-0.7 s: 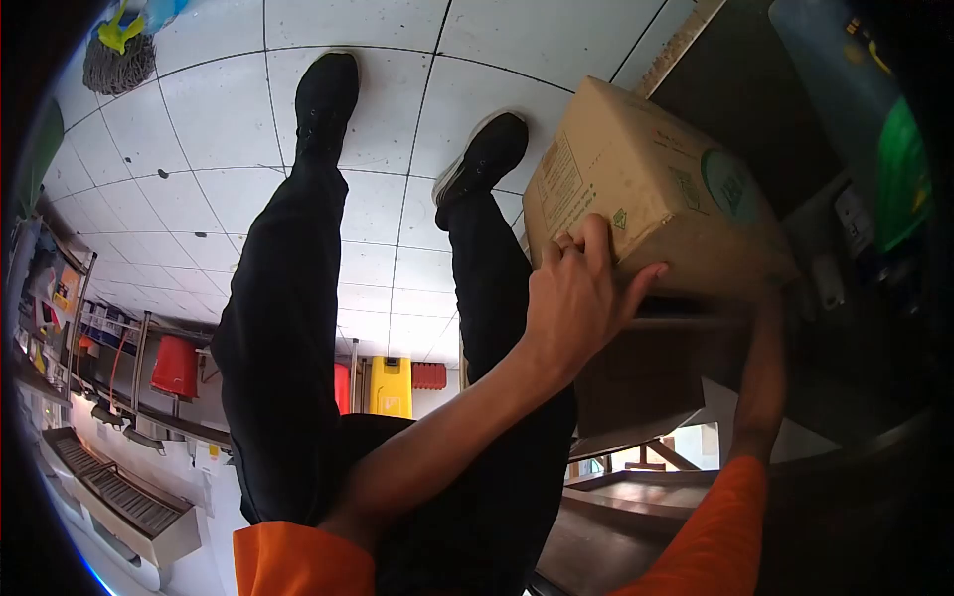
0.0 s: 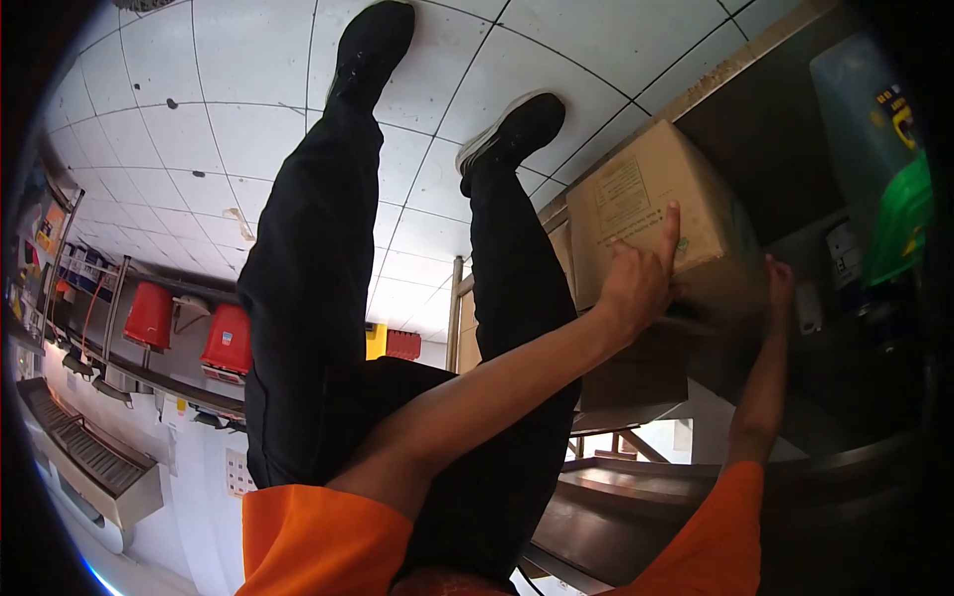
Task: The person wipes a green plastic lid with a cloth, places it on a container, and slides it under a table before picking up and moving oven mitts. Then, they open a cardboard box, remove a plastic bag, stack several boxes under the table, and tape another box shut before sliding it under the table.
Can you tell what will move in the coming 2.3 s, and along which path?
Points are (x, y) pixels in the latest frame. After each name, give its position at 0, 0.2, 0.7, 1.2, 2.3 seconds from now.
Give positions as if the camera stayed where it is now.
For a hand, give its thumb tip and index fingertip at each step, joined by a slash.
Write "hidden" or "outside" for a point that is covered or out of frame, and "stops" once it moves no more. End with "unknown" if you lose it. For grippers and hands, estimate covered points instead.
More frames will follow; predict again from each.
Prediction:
brown cardboard box with green print: (663, 223) (660, 235) (666, 246) (680, 292) (680, 292)
left hand: (678, 290)/(663, 204) (671, 288)/(661, 215) (681, 298)/(658, 228) unknown
right hand: (767, 251)/(768, 255) (768, 265)/(774, 275) (778, 239)/(788, 254) unknown

